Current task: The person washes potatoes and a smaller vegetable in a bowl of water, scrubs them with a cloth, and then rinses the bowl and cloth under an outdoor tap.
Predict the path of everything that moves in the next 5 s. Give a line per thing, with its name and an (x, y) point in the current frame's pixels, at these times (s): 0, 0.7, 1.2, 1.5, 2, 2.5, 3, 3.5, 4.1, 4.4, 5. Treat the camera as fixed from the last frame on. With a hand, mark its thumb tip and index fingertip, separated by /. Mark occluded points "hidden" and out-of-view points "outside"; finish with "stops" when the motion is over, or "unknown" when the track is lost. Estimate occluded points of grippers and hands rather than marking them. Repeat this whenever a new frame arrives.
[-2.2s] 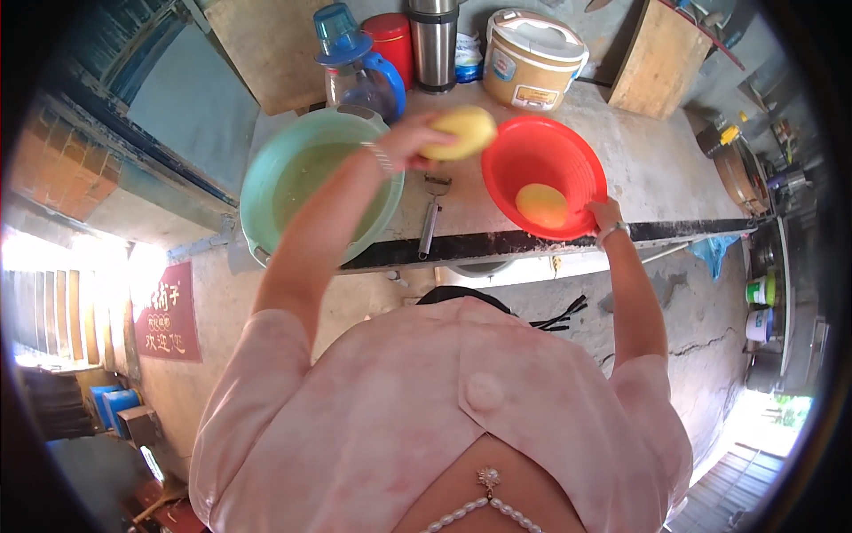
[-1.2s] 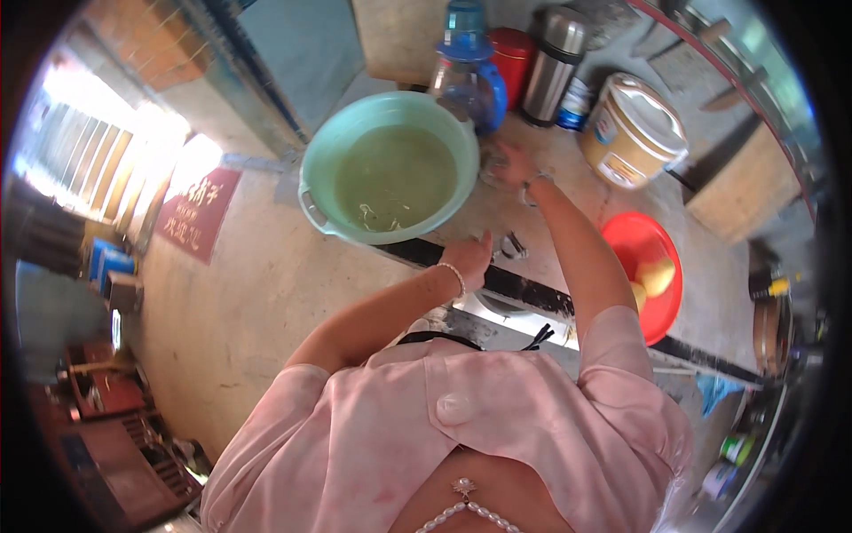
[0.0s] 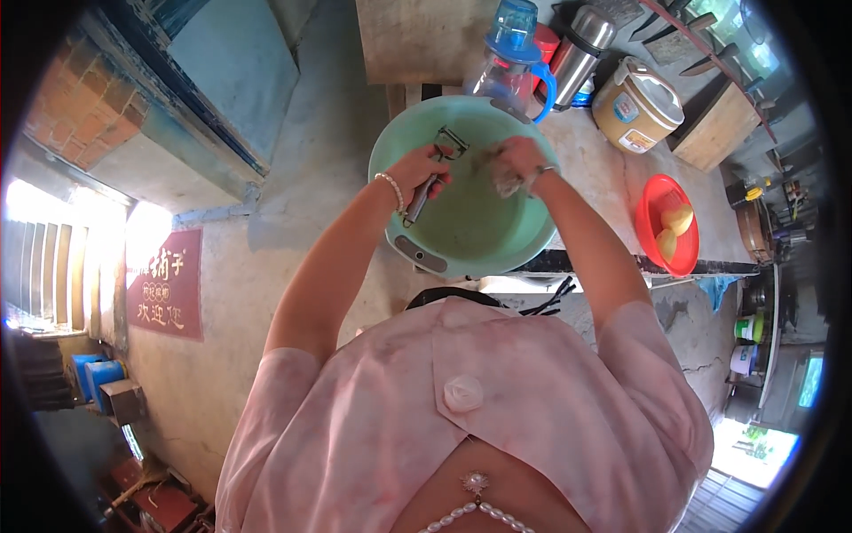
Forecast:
metal vegetable peeler: (434, 171) (430, 178) (443, 191) (430, 188) (440, 167) (518, 144) (566, 197) (666, 216) (658, 235) stops
grey dishcloth: (503, 173) (496, 174) (468, 151) (497, 149) (501, 197) (498, 190) (495, 189) (475, 204) (468, 197) (488, 189) (486, 143)
left hand: (449, 166)/(454, 156) (443, 166)/(442, 163) (460, 189)/(457, 192) (437, 191)/(434, 194) (446, 165)/(448, 167) (470, 181)/(469, 167) (483, 199)/(477, 156) (470, 196)/(471, 186) (390, 143)/(368, 130) (404, 152)/(391, 141) (395, 153)/(389, 145)
right hand: (497, 162)/(497, 154) (489, 172)/(494, 166) (475, 165)/(474, 154) (496, 145)/(501, 136) (476, 186)/(477, 172) (531, 173)/(533, 185) (583, 210)/(576, 220) (666, 231)/(668, 220) (479, 214)/(465, 181) (494, 182)/(493, 177) (506, 125)/(497, 130)

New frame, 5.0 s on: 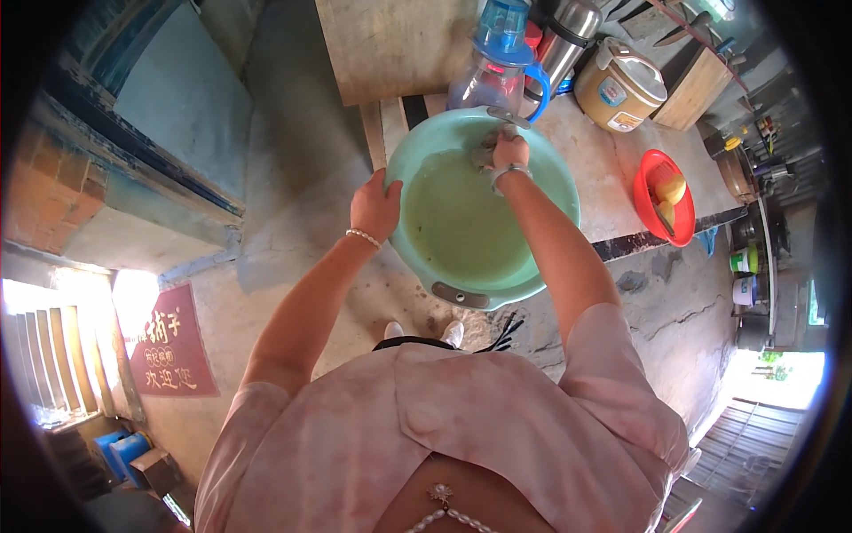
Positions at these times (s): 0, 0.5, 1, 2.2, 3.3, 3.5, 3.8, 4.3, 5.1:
grey dishcloth: (487, 151) (422, 167) (450, 248) (416, 199) (440, 147) (421, 173) (415, 213) (510, 153) (464, 185)
left hand: (401, 181)/(391, 172) (402, 178)/(392, 172) (398, 170)/(393, 170) (397, 177)/(393, 174) (401, 175)/(399, 173) (398, 166)/(400, 177) (374, 158)/(405, 174) (407, 184)/(400, 172) (404, 181)/(399, 174)
right hand: (505, 130)/(496, 135) (424, 164)/(420, 158) (454, 254)/(445, 243) (411, 182)/(415, 180) (431, 124)/(441, 115) (401, 142)/(407, 139) (398, 193)/(399, 192) (504, 116)/(508, 117) (470, 155)/(462, 149)

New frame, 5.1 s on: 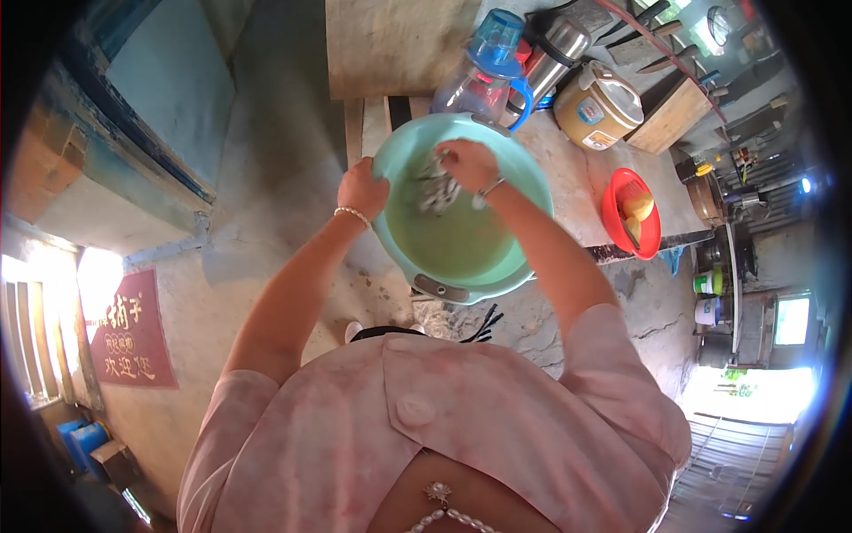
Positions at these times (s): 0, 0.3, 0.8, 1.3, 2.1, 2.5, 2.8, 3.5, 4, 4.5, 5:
green plastic basin: (462, 208) (459, 213) (465, 209) (463, 206) (465, 207) (467, 209) (465, 209) (454, 209) (447, 205) (446, 204) (441, 200)
grey dishcloth: (437, 187) (483, 165) (505, 238) (479, 205) (505, 234) (488, 219) (484, 166) (392, 160) (390, 238) (401, 274) (476, 277)
left hand: (379, 178)/(374, 171) (376, 180)/(373, 172) (380, 178)/(381, 167) (381, 178)/(381, 167) (384, 178)/(384, 162) (389, 183)/(385, 169) (380, 191)/(376, 171) (374, 180)/(370, 170) (356, 167)/(358, 172) (362, 162)/(357, 165) (352, 157)/(353, 160)
right hand: (445, 159)/(438, 153) (495, 148)/(488, 146) (519, 237)/(520, 232) (490, 184)/(473, 182) (519, 232)/(518, 231) (508, 202)/(504, 203) (503, 148)/(505, 152) (405, 151)/(399, 142) (401, 240)/(380, 233) (404, 272)/(389, 275) (509, 281)/(495, 294)

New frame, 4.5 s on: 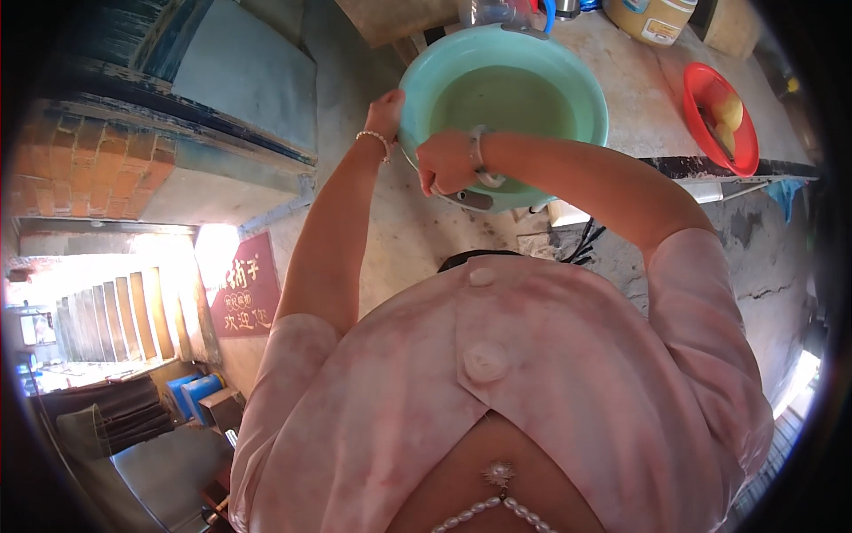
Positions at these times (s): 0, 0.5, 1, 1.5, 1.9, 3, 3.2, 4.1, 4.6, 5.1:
grey dishcloth: (442, 188) (518, 183) (494, 174) (514, 167) (470, 106) (541, 90) (528, 64) (525, 70) (459, 83) (431, 121)
left hand: (403, 93)/(404, 98) (390, 91)/(398, 94) (421, 115)/(402, 101) (443, 134)/(410, 110) (439, 149)/(411, 116) (433, 141)/(412, 115) (434, 147)/(412, 118) (439, 144)/(414, 118) (435, 146)/(416, 121) (437, 136)/(422, 125)
right hand: (442, 185)/(431, 190) (560, 187)/(546, 202) (519, 161)/(499, 164) (515, 176)/(505, 169) (463, 104)/(462, 101) (546, 60)/(551, 63) (521, 50)/(531, 51) (507, 27)/(516, 32) (435, 56)/(440, 58) (408, 119)/(412, 106)

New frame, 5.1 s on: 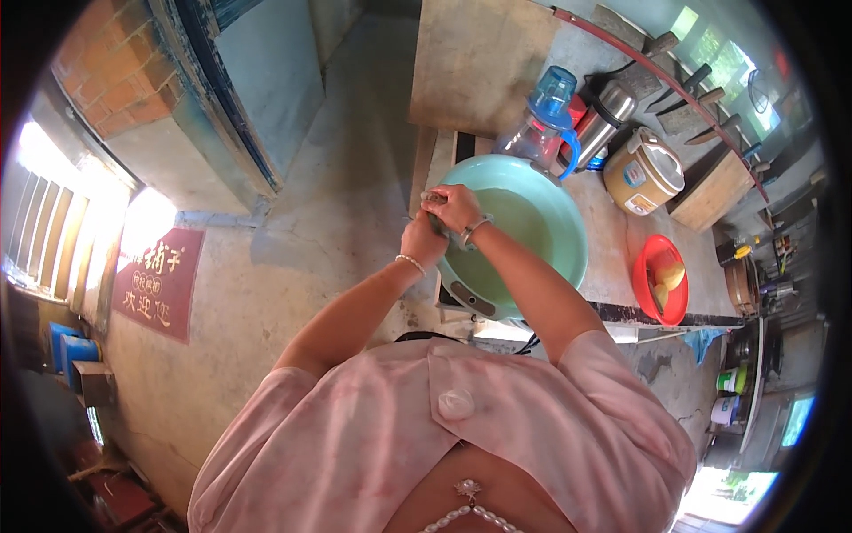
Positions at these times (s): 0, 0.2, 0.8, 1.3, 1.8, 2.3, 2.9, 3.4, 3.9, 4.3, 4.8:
grey dishcloth: (439, 217) (450, 221) (453, 217) (472, 213) (459, 209) (441, 254) (456, 227) (484, 200) (530, 211) (555, 220) (562, 276)
left hand: (438, 232)/(429, 217) (436, 237)/(428, 220) (444, 236)/(434, 221) (447, 238)/(442, 215) (440, 229)/(436, 210) (459, 278)/(442, 268) (465, 285)/(448, 277) (463, 282)/(450, 276) (435, 226)/(425, 213) (428, 229)/(422, 214) (434, 226)/(430, 208)
right hand: (423, 206)/(429, 196) (433, 184)/(436, 180) (439, 187)/(447, 187) (470, 170)/(477, 166) (450, 177)/(456, 176) (428, 238)/(422, 225) (436, 191)/(434, 183) (489, 161)/(490, 163) (551, 190)/(546, 182) (582, 214)/(570, 207) (581, 281)/(580, 273)

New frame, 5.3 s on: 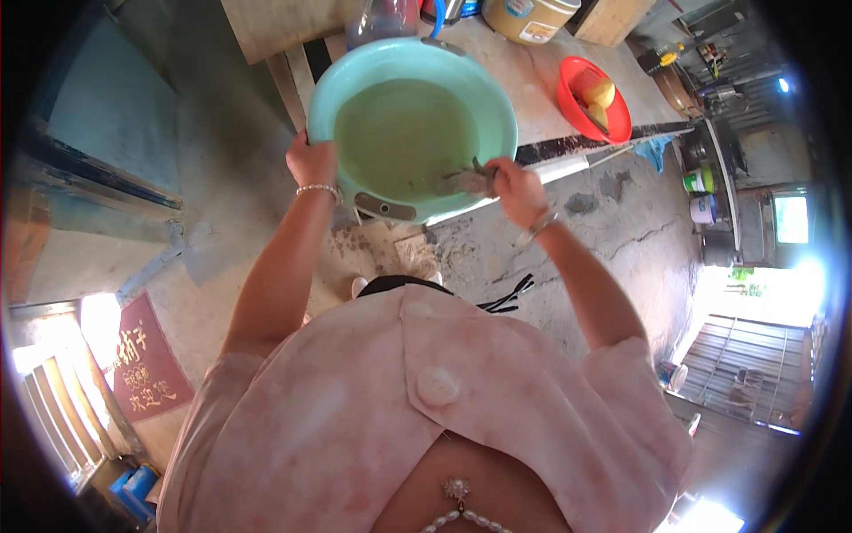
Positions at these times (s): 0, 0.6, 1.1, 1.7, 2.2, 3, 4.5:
grey dishcloth: (470, 180) (442, 184) (445, 187) (370, 180) (415, 144) (355, 118) (387, 71)
left hand: (326, 142)/(320, 131) (324, 142)/(319, 127) (328, 139)/(322, 129) (336, 128)/(340, 130) (349, 140)/(320, 127) (329, 152)/(310, 133) (326, 147)/(309, 125)
right hand: (500, 170)/(493, 163) (436, 219)/(438, 203) (468, 203)/(471, 187) (379, 211)/(374, 208) (423, 157)/(411, 124) (381, 121)/(369, 115) (385, 55)/(394, 47)

